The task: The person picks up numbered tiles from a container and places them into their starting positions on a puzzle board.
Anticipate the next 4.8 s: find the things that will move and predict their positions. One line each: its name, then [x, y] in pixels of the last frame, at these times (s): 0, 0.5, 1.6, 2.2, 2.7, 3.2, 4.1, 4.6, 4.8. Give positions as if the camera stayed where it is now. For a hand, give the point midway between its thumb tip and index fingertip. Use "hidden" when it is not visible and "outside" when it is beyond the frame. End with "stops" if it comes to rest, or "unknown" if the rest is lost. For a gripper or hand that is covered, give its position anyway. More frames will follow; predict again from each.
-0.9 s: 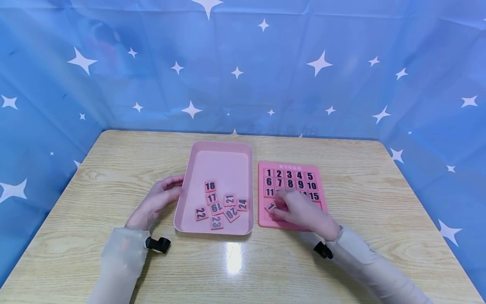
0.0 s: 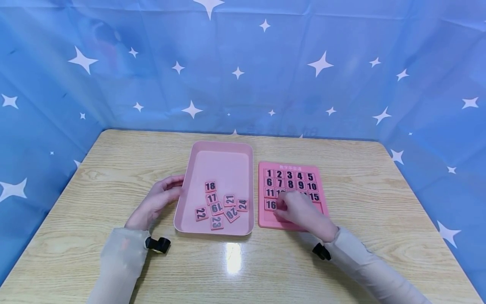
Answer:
pink number 17 tile: [212, 198] [212, 198] [212, 199] [212, 198] [212, 199] [213, 199] [221, 188] [279, 194] [284, 203]
right hand: [281, 212] [280, 211] [217, 198] [219, 196] [219, 197] [220, 198] [230, 189] [288, 196] [295, 204]

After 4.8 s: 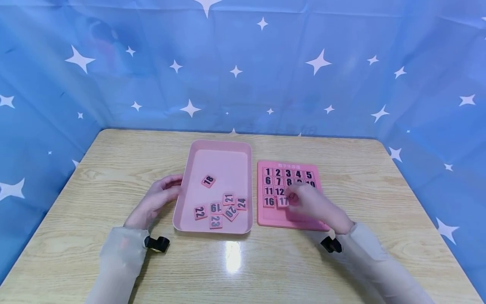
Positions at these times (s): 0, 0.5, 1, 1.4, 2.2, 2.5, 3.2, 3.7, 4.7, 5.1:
pink number 18 tile: [208, 181] [208, 181] [208, 181] [208, 181] [208, 181] [208, 181] [208, 180] [205, 174] [283, 192] [294, 204]
right hand: [294, 202] [292, 207] [289, 207] [286, 200] [211, 170] [211, 170] [215, 179] [214, 174] [293, 194] [305, 207]

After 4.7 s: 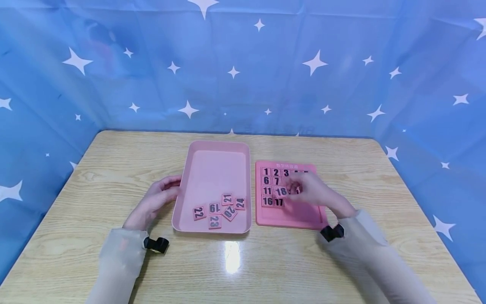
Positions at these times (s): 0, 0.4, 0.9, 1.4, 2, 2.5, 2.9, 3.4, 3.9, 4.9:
pink number 18 tile: [281, 192] [292, 204] stops
right hand: [291, 193] [303, 206] [300, 207] [300, 206] [297, 199] [249, 193] [228, 202] [218, 209] [218, 209] [221, 204]

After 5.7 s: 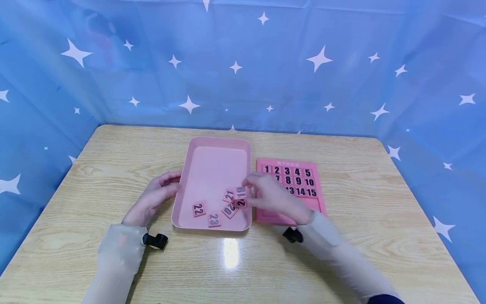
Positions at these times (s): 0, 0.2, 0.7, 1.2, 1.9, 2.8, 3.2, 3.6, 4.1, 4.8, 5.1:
pink number 19 tile: [241, 193] [270, 192] [304, 202] [305, 204] [304, 205] stops
pink number 20 tile: [229, 209] [229, 209] [229, 209] [229, 209] [229, 209] [229, 209] [229, 209] [229, 210] [228, 208] [296, 200] [317, 203]
right hand: [250, 194] [279, 195] [315, 205] [316, 211] [315, 210] [292, 193] [242, 204] [236, 212] [236, 209] [303, 202] [324, 207]

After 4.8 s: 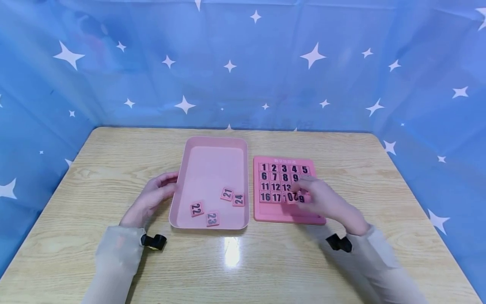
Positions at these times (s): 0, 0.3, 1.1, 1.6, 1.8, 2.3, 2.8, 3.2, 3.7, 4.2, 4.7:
pink number 20 tile: [292, 197] [314, 200] [313, 202] [314, 203] [314, 204] [314, 205] [314, 203] [311, 200] stops
right hand: [299, 200] [321, 203] [323, 209] [321, 204] [321, 205] [322, 207] [325, 209] [324, 207] [322, 206] [268, 187] [234, 192]

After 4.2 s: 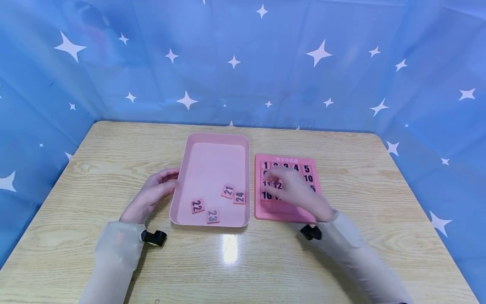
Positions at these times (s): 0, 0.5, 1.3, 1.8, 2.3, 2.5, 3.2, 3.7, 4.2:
pink number 21 tile: [228, 192] [228, 191] [231, 189] [262, 194] [272, 208] [272, 209] [270, 208] [268, 207] [267, 205]
right hand: [270, 186] [235, 190] [235, 192] [265, 196] [276, 211] [277, 213] [282, 217] [280, 215] [278, 215]

